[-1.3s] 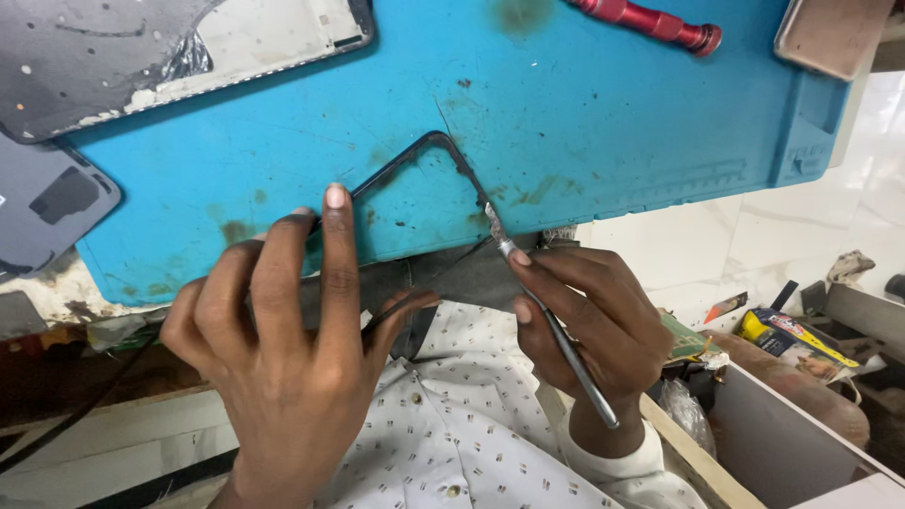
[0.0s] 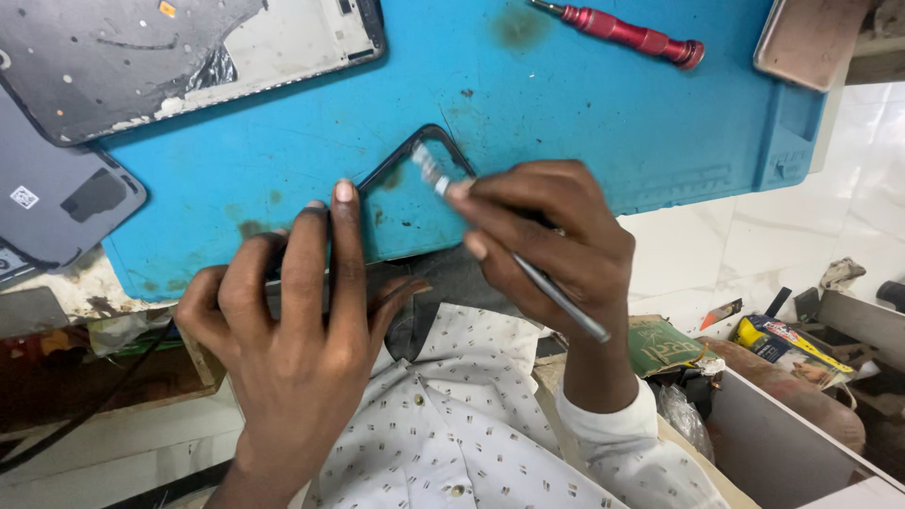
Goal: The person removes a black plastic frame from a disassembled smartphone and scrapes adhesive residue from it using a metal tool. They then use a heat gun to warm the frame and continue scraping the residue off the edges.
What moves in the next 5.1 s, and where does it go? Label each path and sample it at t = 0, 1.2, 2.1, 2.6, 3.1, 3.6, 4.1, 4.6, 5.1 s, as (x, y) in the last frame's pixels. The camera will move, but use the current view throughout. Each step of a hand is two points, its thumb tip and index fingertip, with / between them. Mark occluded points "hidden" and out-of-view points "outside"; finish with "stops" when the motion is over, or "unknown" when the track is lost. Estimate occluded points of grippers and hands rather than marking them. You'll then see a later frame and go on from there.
black plastic phone frame: (385, 233) (363, 169) (461, 162) (462, 155) (458, 118) (473, 114) (473, 114) (457, 140) (430, 150)
silver metal craft knife: (509, 247) (595, 281) (659, 237) (568, 165) (571, 119) (678, 143) (729, 159) (624, 279) (610, 281)
large gray tablet housing: (177, 57) (177, 57) (177, 57) (161, 40) (147, 26) (135, 13) stops
left hand: (415, 288)/(340, 213) (488, 268)/(501, 207) (516, 308)/(542, 283) unknown
right hand: (461, 248)/(462, 218) (564, 253)/(574, 221) (593, 283)/(617, 212) (505, 181)/(534, 159) (509, 126)/(511, 88) (616, 102)/(651, 65) (699, 138)/(710, 100) (596, 252)/(611, 214) (573, 247)/(583, 205)

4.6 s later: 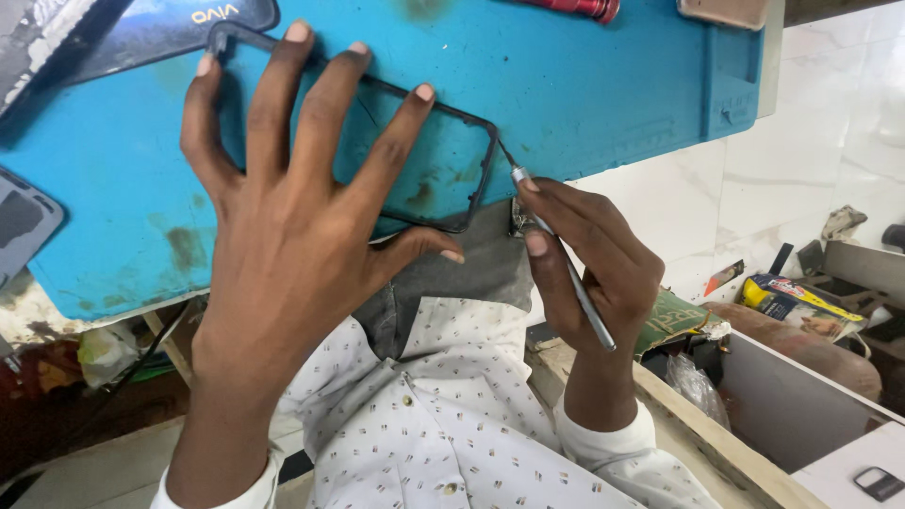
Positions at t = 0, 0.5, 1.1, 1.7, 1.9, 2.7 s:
black plastic phone frame: (353, 130) (338, 144) (332, 120) (326, 125) (330, 111) (326, 124)
silver metal craft knife: (559, 247) (543, 251) (545, 219) (559, 221) (541, 201) (659, 31)
left hand: (453, 264)/(426, 109) (494, 228)/(435, 118) (464, 209)/(431, 114) stops
right hand: (529, 225)/(535, 184) (506, 222)/(506, 179) (517, 200)/(500, 168) (522, 200)/(501, 172) (512, 188)/(492, 160) (643, 29)/(649, 27)

